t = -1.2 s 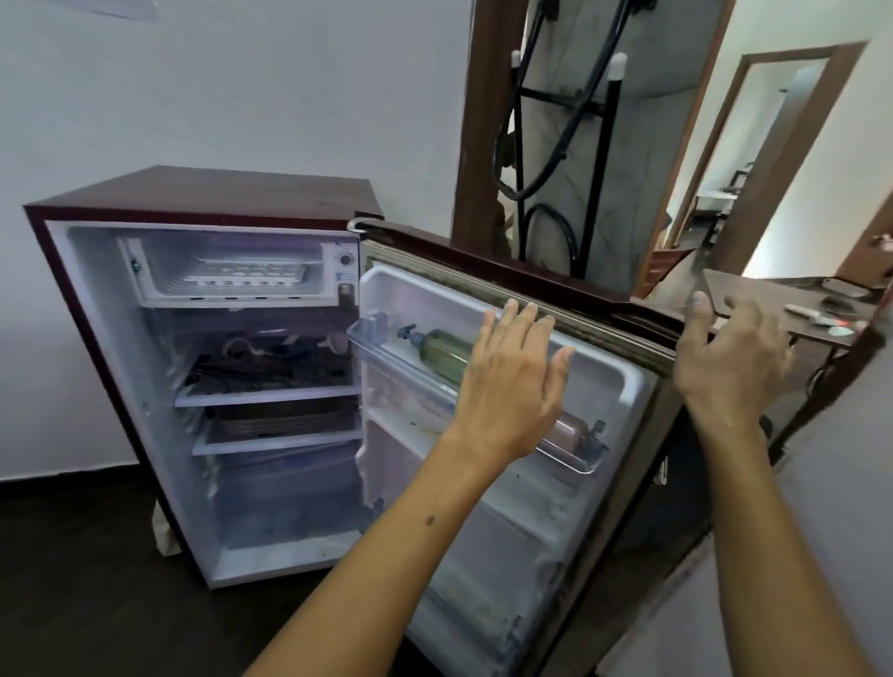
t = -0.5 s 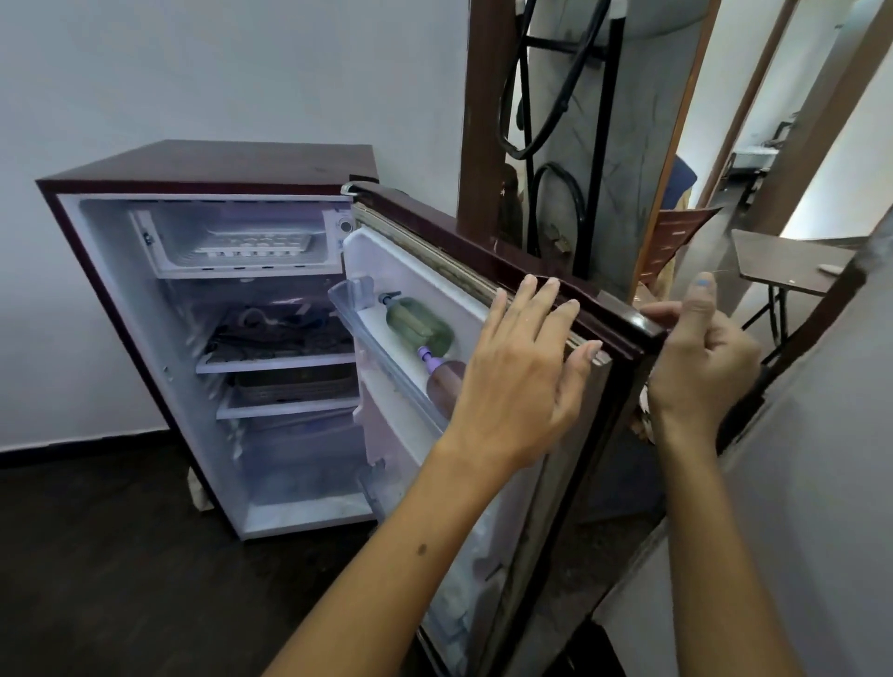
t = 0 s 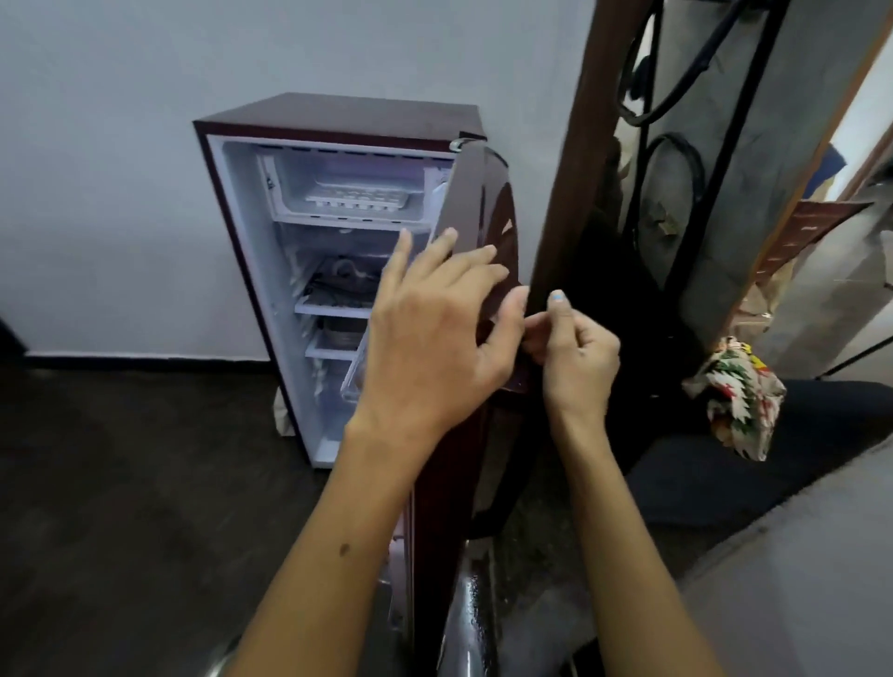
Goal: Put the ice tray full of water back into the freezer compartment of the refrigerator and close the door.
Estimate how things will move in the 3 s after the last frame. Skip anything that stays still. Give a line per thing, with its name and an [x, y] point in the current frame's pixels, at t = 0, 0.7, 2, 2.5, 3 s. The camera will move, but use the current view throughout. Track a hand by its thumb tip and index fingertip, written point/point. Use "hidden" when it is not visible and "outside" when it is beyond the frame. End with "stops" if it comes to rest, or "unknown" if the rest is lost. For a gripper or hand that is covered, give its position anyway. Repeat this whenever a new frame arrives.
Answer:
maroon refrigerator door: [453, 398] [334, 328] [285, 249] [301, 244] [306, 250]
left hand: [515, 286]/[500, 268] [228, 248]/[216, 211] [184, 149]/[187, 129] [203, 139]/[207, 119] [207, 140]/[205, 116]
right hand: [559, 290]/[520, 323] [306, 310]/[294, 353] [166, 222]/[207, 237] [193, 217]/[221, 223] [202, 228]/[226, 227]

